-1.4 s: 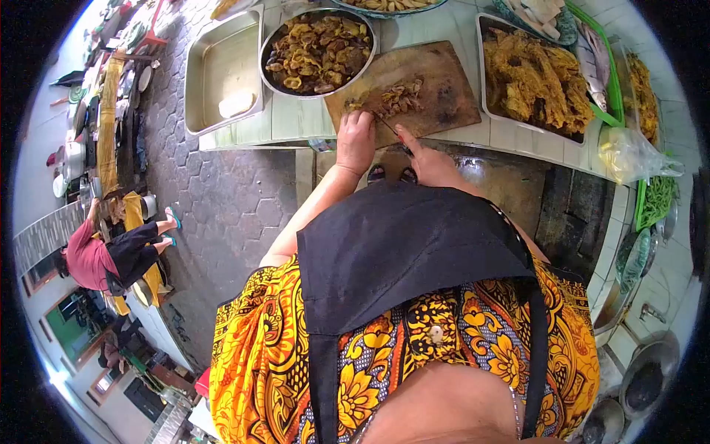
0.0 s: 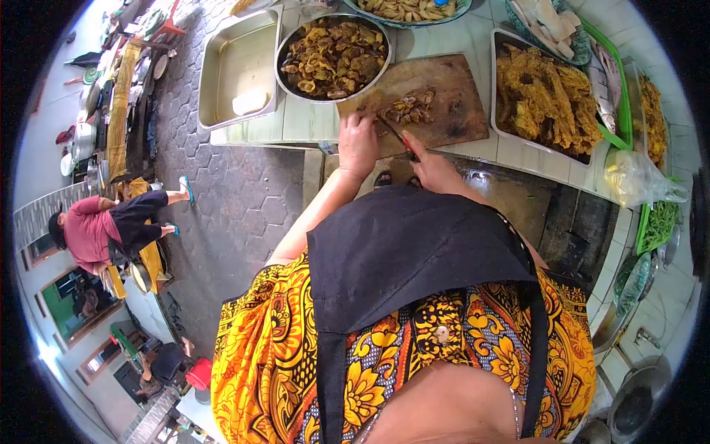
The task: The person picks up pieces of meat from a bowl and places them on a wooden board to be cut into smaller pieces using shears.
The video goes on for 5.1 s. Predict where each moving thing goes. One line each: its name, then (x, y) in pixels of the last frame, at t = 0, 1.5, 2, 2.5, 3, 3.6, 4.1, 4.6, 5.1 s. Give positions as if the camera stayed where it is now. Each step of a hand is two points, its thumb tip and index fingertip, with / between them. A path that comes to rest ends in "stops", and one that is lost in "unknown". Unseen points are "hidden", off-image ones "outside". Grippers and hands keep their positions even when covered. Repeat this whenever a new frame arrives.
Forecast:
red-handled knife: (399, 138) (414, 114) (419, 96) (453, 82) (445, 103) (397, 144) stops
long yellowish meat piece: hidden (363, 92) (397, 112) (374, 118) (365, 132) (361, 126) (364, 122) (359, 124) (361, 127)
yellow-brown meat chunk: hidden hidden hidden (441, 106) (447, 102) (453, 97) stops
left hand: (373, 127)/(373, 116) (357, 92)/(354, 93) (387, 113)/(383, 115) (366, 120)/(368, 124) (362, 132)/(361, 135) (366, 131)/(356, 125) (367, 132)/(363, 119) (361, 132)/(356, 120) (361, 141)/(354, 128)
right hand: (413, 167)/(406, 132) (409, 149)/(421, 112) (410, 130)/(419, 98) (442, 113)/(455, 82) (445, 114)/(459, 87) (425, 173)/(401, 140) (415, 168)/(403, 133) (412, 172)/(392, 136) (415, 168)/(400, 137)

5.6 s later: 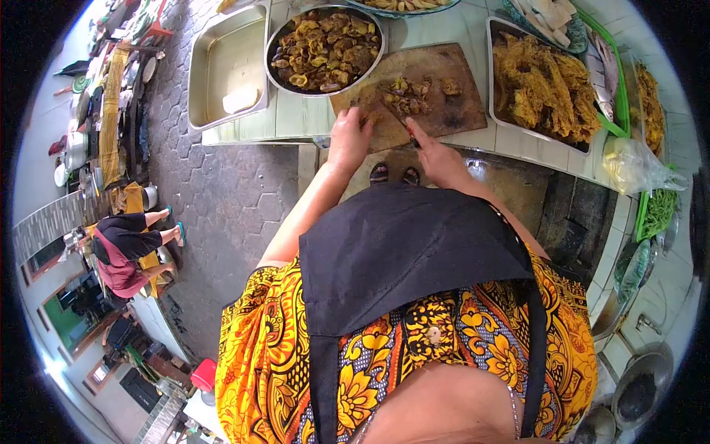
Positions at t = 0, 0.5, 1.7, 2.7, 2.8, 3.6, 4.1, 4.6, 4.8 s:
red-handled knife: (404, 123) (395, 131) (398, 135) (399, 139) (403, 138) (391, 137) (386, 140) (388, 138) (404, 141)
right hand: (422, 154)/(413, 119) (420, 158)/(400, 125) (425, 167)/(405, 134) (423, 170)/(407, 137) (426, 170)/(410, 136) (412, 167)/(396, 133) (406, 167)/(392, 133) (410, 168)/(393, 132) (427, 172)/(413, 137)

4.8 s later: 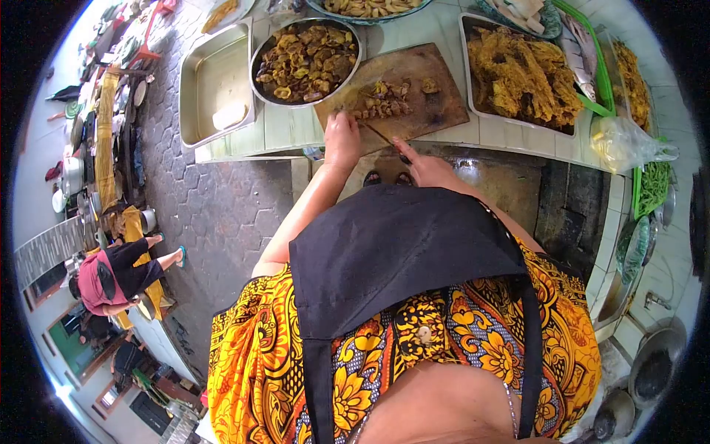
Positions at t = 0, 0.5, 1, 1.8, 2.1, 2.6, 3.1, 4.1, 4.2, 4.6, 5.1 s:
red-handled knife: (388, 142) (368, 142) (383, 127) (378, 134) (372, 136) (388, 142) (379, 137) (376, 136) (374, 139) (383, 144) (374, 144)
dark brown meat piece: hidden hidden (274, 82) (346, 119) (346, 121) (342, 120) (347, 115) (345, 116) stops
left hand: (353, 122)/(350, 121) (294, 94)/(282, 89) (285, 93)/(278, 88) (349, 119)/(341, 117) (349, 120)/(343, 120) (347, 129)/(337, 126) (355, 130)/(349, 125) (353, 131)/(348, 126) (352, 131)/(347, 126) (354, 129)/(347, 126) (351, 132)/(345, 131)
right hand: (413, 171)/(397, 138) (389, 164)/(372, 134) (399, 151)/(388, 117) (396, 160)/(386, 125) (394, 162)/(378, 128) (412, 169)/(396, 135) (404, 164)/(385, 131) (401, 163)/(382, 129) (400, 164)/(379, 133) (409, 170)/(390, 139) (399, 170)/(379, 139)

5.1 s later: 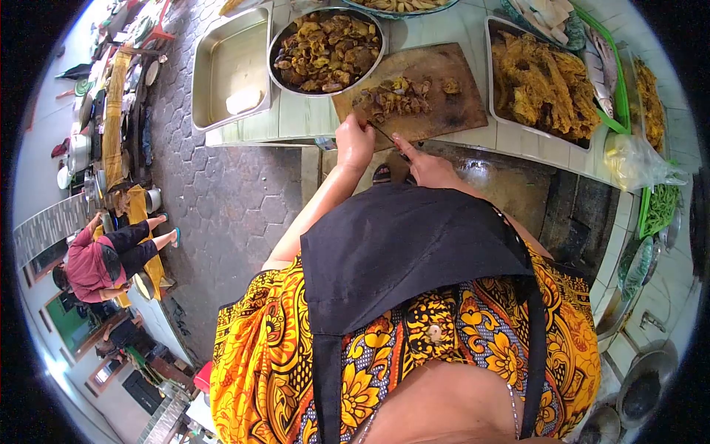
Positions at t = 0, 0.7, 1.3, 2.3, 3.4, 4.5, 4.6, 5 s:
red-handled knife: (390, 140) (405, 141) (407, 152) (395, 127) (389, 145) (381, 132) stops
yellow-brown meat chunk: (450, 87) (450, 87) (455, 87) (355, 114) (356, 118) (349, 118) stops
left hand: (368, 125)/(362, 124) (371, 121)/(368, 115) (443, 90)/(452, 80) (363, 120)/(355, 114) (362, 120)/(358, 110) (356, 123)/(348, 120) stops
right hand: (415, 169)/(397, 135) (427, 171)/(413, 137) (420, 173)/(406, 140) (409, 155)/(402, 118) (412, 171)/(394, 140) (399, 161)/(390, 124) stops

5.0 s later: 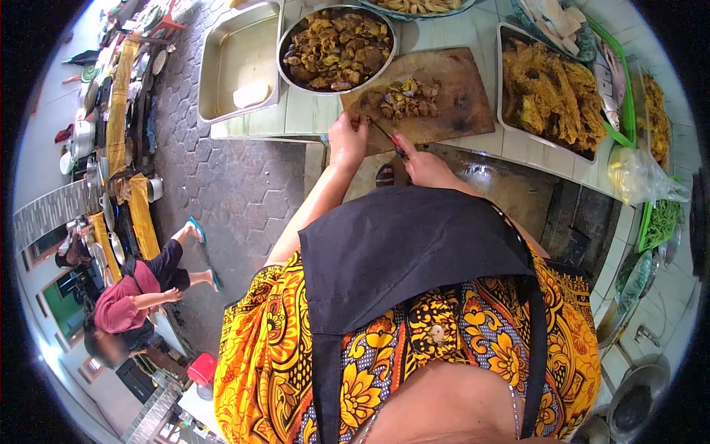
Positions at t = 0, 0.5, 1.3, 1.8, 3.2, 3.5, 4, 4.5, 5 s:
red-handled knife: (390, 138) (424, 135) (395, 142) (399, 139) (390, 146) (401, 147) (400, 145) (415, 140) (397, 147)
golden-brown meat piece: hidden hidden (347, 73) (335, 77) (363, 127) (356, 127) (366, 131) (365, 118) (360, 120)
left hand: (364, 121)/(356, 119) (380, 116)/(376, 103) (345, 85)/(343, 70) (329, 80)/(331, 68) (364, 136)/(359, 135) (351, 129)/(348, 131) (367, 138)/(365, 133) (369, 131)/(367, 125) (362, 135)/(356, 128)
right hand: (408, 166)/(398, 132) (432, 159)/(432, 125) (415, 169)/(408, 135) (409, 163)/(404, 127) (409, 173)/(393, 138) (428, 175)/(409, 143) (419, 173)/(407, 137) (427, 166)/(422, 130) (419, 172)/(401, 140)

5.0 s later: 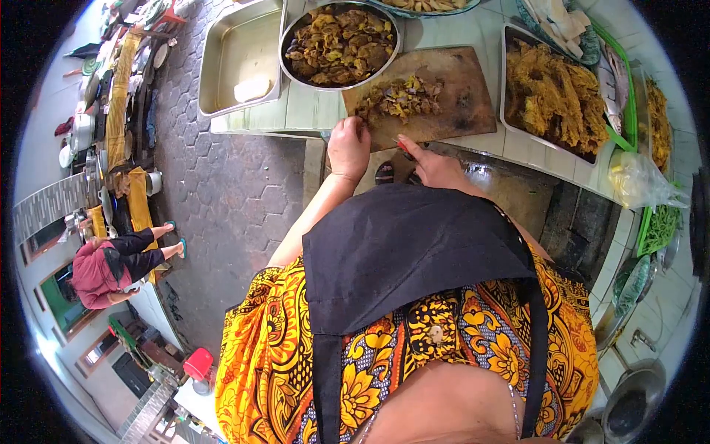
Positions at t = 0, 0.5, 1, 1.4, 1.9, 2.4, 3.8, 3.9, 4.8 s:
red-handled knife: (398, 143) (405, 140) (401, 142) (397, 138) (402, 139) (416, 146) (399, 145) (398, 146) (406, 139)
left hand: (364, 130)/(358, 124) (374, 125)/(370, 116) (376, 124)/(365, 117) (374, 125)/(363, 115) (370, 124)/(362, 112) (378, 109)/(373, 104) (366, 122)/(359, 114) (365, 122)/(359, 115) (357, 124)/(359, 112)
right hand: (419, 169)/(403, 137) (426, 172)/(416, 136) (418, 169)/(407, 135) (418, 168)/(403, 133) (430, 170)/(409, 134) (439, 177)/(426, 141) (415, 173)/(406, 138) (414, 174)/(405, 139) (421, 168)/(412, 133)

